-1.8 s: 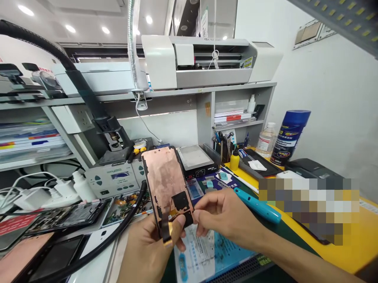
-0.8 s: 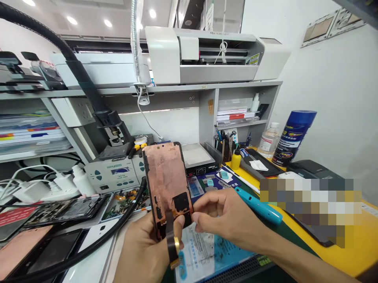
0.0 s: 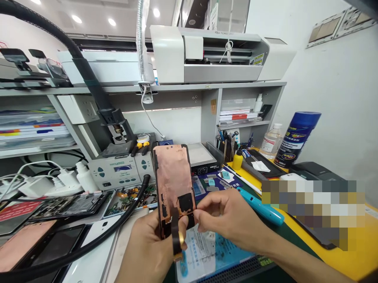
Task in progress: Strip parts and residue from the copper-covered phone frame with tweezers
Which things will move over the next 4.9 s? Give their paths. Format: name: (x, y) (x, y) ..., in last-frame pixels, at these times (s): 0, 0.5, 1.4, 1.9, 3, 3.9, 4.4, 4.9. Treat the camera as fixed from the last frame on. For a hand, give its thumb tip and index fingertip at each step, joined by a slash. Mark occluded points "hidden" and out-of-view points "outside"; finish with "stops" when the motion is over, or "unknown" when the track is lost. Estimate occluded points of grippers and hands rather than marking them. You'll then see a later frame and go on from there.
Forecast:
copper-backed phone screen frame: (174, 189) (172, 187) (182, 191) (182, 191) (172, 189) (179, 190) (182, 192) (176, 188)
left hand: (195, 223)/(188, 237) (189, 212)/(185, 238) (195, 219)/(193, 232) (195, 225)/(194, 239) (186, 213)/(183, 228) (190, 218)/(188, 231) (198, 226)/(192, 233) (190, 216)/(183, 232)
right hand: (194, 216)/(194, 221) (197, 217)/(192, 220) (203, 226)/(205, 232) (200, 227)/(202, 229) (197, 219)/(188, 216) (198, 218)/(201, 227) (200, 229)/(198, 225) (206, 199)/(209, 205)

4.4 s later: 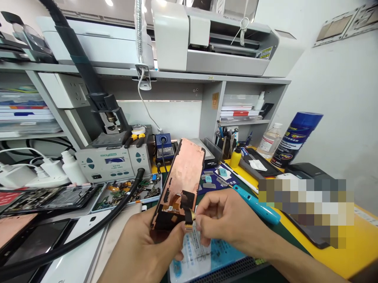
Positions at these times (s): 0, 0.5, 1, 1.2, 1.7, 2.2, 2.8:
copper-backed phone screen frame: (180, 188) (174, 184) (176, 180) (176, 178) stops
left hand: (196, 225)/(189, 233) (187, 215)/(179, 231) (186, 214)/(182, 231) (186, 213)/(182, 227) (187, 211)/(184, 223) (185, 210)/(181, 224) (186, 211)/(181, 223)
right hand: (197, 227)/(196, 224) (206, 197)/(208, 203) (200, 204)/(195, 208) (202, 205)/(195, 208) (199, 207)/(196, 213) (200, 206)/(194, 212) (200, 212)/(196, 214)

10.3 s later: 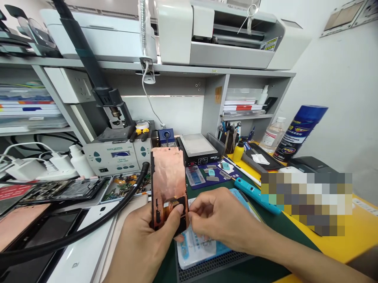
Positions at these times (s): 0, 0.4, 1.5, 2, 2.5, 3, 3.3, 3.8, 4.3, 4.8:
left hand: (184, 206)/(182, 229) (186, 209)/(183, 228) (190, 207)/(185, 225) (188, 209)/(184, 230) (188, 206)/(184, 226) (185, 209)/(182, 227) (185, 209)/(182, 228) (192, 210)/(184, 232) (191, 214)/(184, 232) (194, 209)/(189, 228)
right hand: (191, 217)/(192, 227) (197, 221)/(200, 226) (198, 224)/(195, 231) (198, 224)/(202, 230) (198, 221)/(193, 230) (197, 219)/(200, 227) (199, 216)/(199, 225) (200, 224)/(199, 225) (199, 213)/(200, 218) (199, 200)/(203, 208)

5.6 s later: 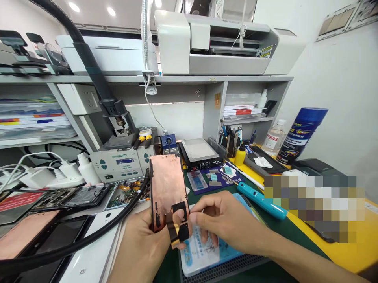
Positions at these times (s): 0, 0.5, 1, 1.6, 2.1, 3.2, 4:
copper-backed phone screen frame: (169, 197) (174, 199) (175, 203) (175, 205) (177, 205) (173, 202) (175, 202)
left hand: (189, 214)/(185, 230) (193, 217)/(189, 233) (196, 223)/(190, 232) (197, 226)/(190, 236) (200, 225)/(195, 236) (196, 213)/(188, 230) (198, 216)/(189, 237)
right hand: (189, 217)/(191, 225) (198, 218)/(198, 233) (201, 221)/(204, 230) (202, 214)/(204, 220) (204, 208)/(207, 214) (206, 193)/(205, 201) (191, 221)/(193, 227)

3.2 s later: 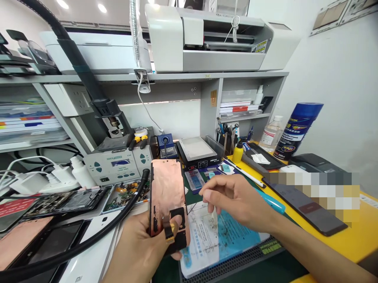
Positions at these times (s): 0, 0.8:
right hand: (203, 193)/(202, 201) (188, 222)/(191, 227)

